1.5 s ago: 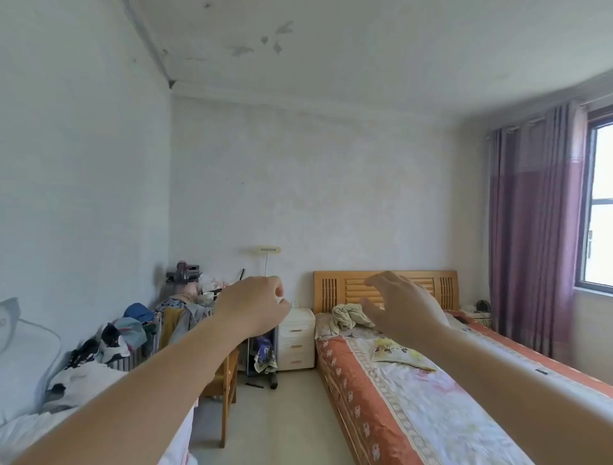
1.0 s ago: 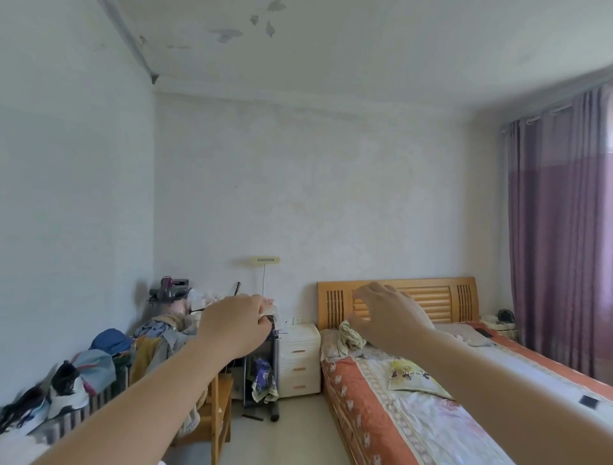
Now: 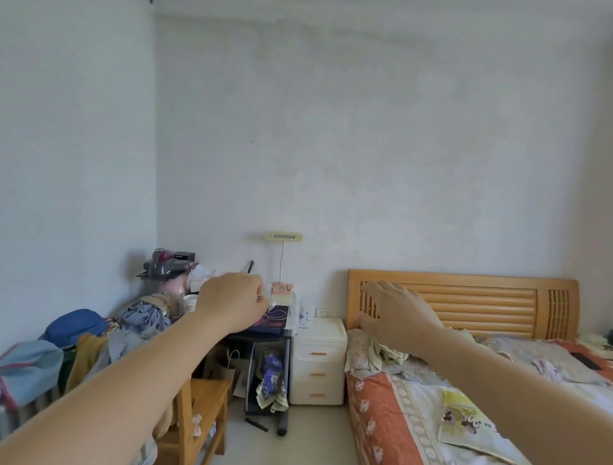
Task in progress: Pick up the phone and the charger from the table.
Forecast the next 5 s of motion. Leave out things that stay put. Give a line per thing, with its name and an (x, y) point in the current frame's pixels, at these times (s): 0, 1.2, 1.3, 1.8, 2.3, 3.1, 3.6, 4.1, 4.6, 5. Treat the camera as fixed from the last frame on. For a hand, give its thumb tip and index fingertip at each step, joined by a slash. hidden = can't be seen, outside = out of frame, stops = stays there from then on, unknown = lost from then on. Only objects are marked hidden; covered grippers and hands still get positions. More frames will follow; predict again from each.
left hand: (264, 290)/(259, 293) (284, 247)/(280, 247) (283, 249)/(281, 249) (274, 256)/(273, 257) (269, 271)/(267, 272) (256, 300)/(253, 300) (253, 305)/(244, 304) (258, 306)/(247, 308) (261, 306)/(245, 310) (259, 305)/(251, 304)
right hand: (355, 307)/(360, 280) (318, 250)/(320, 244) (317, 251)/(318, 245) (306, 258)/(309, 255) (291, 274)/(293, 271) (279, 299)/(280, 297) (272, 300)/(278, 300) (270, 301)/(275, 304) stops

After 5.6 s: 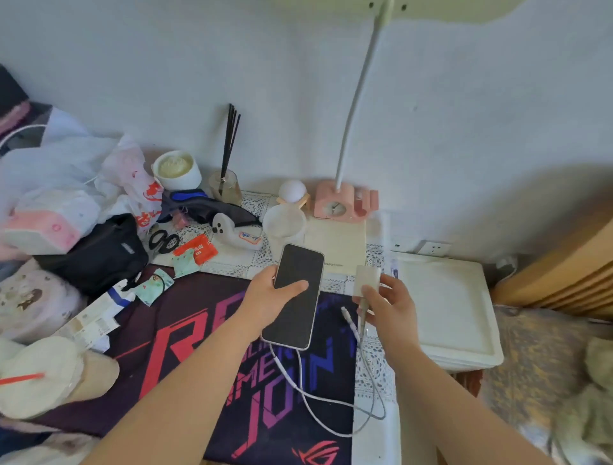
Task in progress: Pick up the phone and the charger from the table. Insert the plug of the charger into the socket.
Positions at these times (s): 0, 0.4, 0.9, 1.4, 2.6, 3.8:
black smartphone: (294, 296) (389, 278) (451, 268) (428, 284) (406, 294) (402, 291)
white charger plug: (367, 282) (472, 275) (532, 257) (476, 261) (440, 256) (440, 253)
white charging cable: (340, 401) (393, 386) (493, 355) (473, 318) (464, 314) hidden
left hand: (305, 283)/(297, 277) (412, 263)/(400, 257) (477, 250)/(466, 246) (445, 265)/(433, 263) (420, 275)/(407, 271) (417, 274)/(409, 269)
right hand: (366, 289)/(372, 277) (474, 276)/(480, 265) (535, 259)/(536, 249) (476, 260)/(477, 253) (441, 257)/(443, 252) (442, 251)/(446, 249)

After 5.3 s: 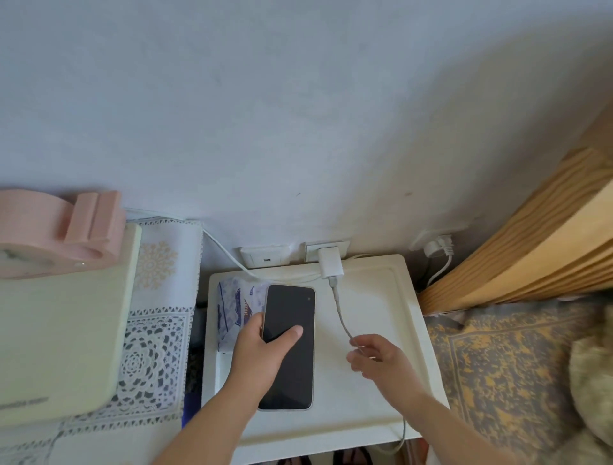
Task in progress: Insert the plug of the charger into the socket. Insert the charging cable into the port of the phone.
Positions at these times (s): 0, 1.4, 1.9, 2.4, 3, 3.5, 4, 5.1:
black smartphone: (288, 347) outside outside outside outside outside (328, 390) outside
white charging cable: (351, 340) (388, 453) (421, 449) (394, 388) (370, 375) (350, 417) (365, 364) (418, 408)
left hand: (297, 325)/(288, 316) outside outside/(331, 459) outside outside/(370, 464) (364, 438)/(352, 414) (337, 356)/(329, 349) outside
right hand: (347, 354)/(348, 343) outside outside/(402, 441) (404, 372)/(392, 345) (388, 348)/(381, 328) (429, 404)/(376, 421) outside (432, 392)/(418, 370)

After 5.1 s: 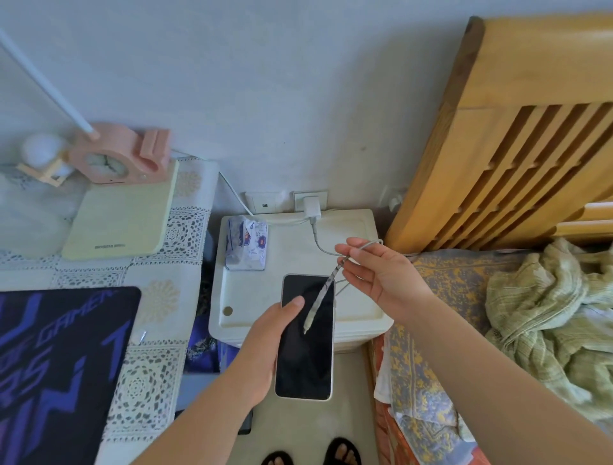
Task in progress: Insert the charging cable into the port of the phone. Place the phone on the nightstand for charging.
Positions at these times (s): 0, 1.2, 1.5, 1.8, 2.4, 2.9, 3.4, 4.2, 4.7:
black smartphone: (306, 337) (282, 273) (261, 241) (266, 209) (295, 203) (297, 202) (299, 206) (312, 214) (314, 214)
white charging cable: (343, 261) (314, 281) (296, 267) (292, 268) (293, 273) (293, 275) (293, 273) (341, 263) (341, 259)
left hand: (307, 301)/(311, 310) (299, 249)/(293, 244) (244, 207)/(265, 211) (242, 189)/(255, 193) (265, 178)/(281, 188) (268, 178)/(288, 186) (274, 181)/(293, 194) (289, 189)/(307, 202) (290, 183)/(304, 198)
right hand: (351, 249)/(345, 240) (302, 250)/(291, 242) (293, 219)/(288, 213) (307, 239)/(304, 227) (305, 264)/(310, 252) (304, 264)/(310, 253) (302, 261)/(312, 251) (304, 275)/(311, 268) (305, 273)/(312, 259)

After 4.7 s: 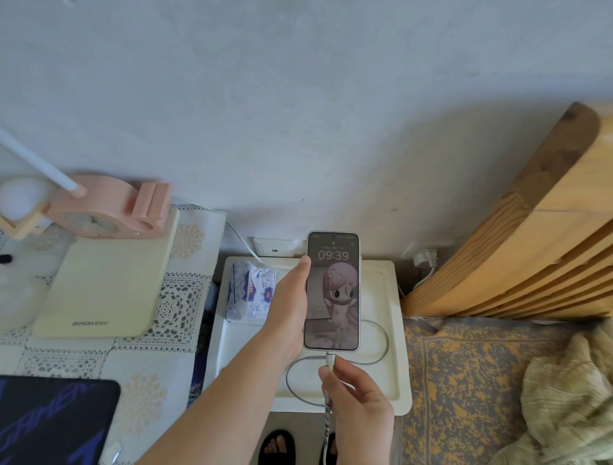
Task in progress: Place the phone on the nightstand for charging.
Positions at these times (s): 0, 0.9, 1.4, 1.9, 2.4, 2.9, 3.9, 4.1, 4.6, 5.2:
black smartphone: (332, 290) (332, 289) (333, 288) (334, 288) (333, 289) (333, 291) (315, 315) (309, 322) (293, 330) (303, 349)
white charging cable: (362, 361) (363, 362) (363, 360) (364, 360) (363, 360) (363, 361) (364, 362) (359, 364) (382, 386) (385, 393)
left hand: (307, 254)/(322, 265) (306, 256)/(329, 268) (308, 255)/(333, 269) (310, 254)/(332, 268) (309, 257)/(331, 271) (311, 260)/(332, 273) (293, 285)/(313, 297) (291, 293)/(308, 305) (277, 298)/(278, 306) (289, 319)/(293, 331)
right hand: (317, 373)/(328, 359) (318, 370)/(326, 361) (320, 366)/(329, 357) (321, 366)/(328, 357) (320, 366)/(330, 355) (319, 369)/(329, 359) (315, 393)/(307, 377) (323, 377)/(308, 366) (334, 406)/(322, 389) (328, 410)/(334, 373)

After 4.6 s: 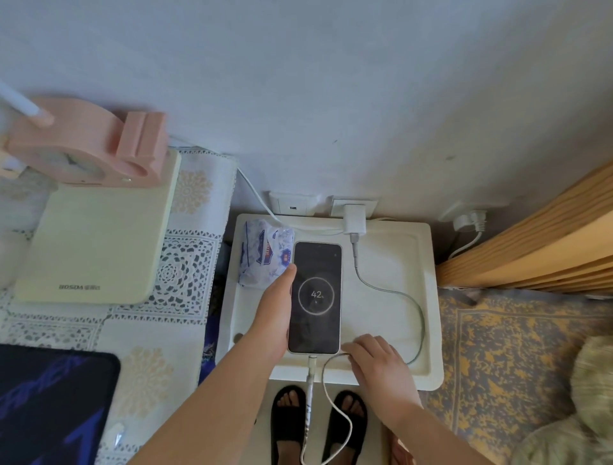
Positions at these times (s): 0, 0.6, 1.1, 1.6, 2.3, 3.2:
black smartphone: (315, 298) (325, 318) (316, 320) (314, 308) (310, 297) (311, 287)
left hand: (297, 263)/(297, 271) (310, 286)/(313, 298) (297, 291)/(313, 305) (299, 312)/(294, 287) (292, 326)/(291, 289) (292, 326)/(292, 282)
right hand: (358, 379)/(346, 361) (355, 386)/(361, 347) (285, 362)/(344, 319) (298, 354)/(340, 310) (301, 332)/(338, 299) (303, 326)/(335, 290)

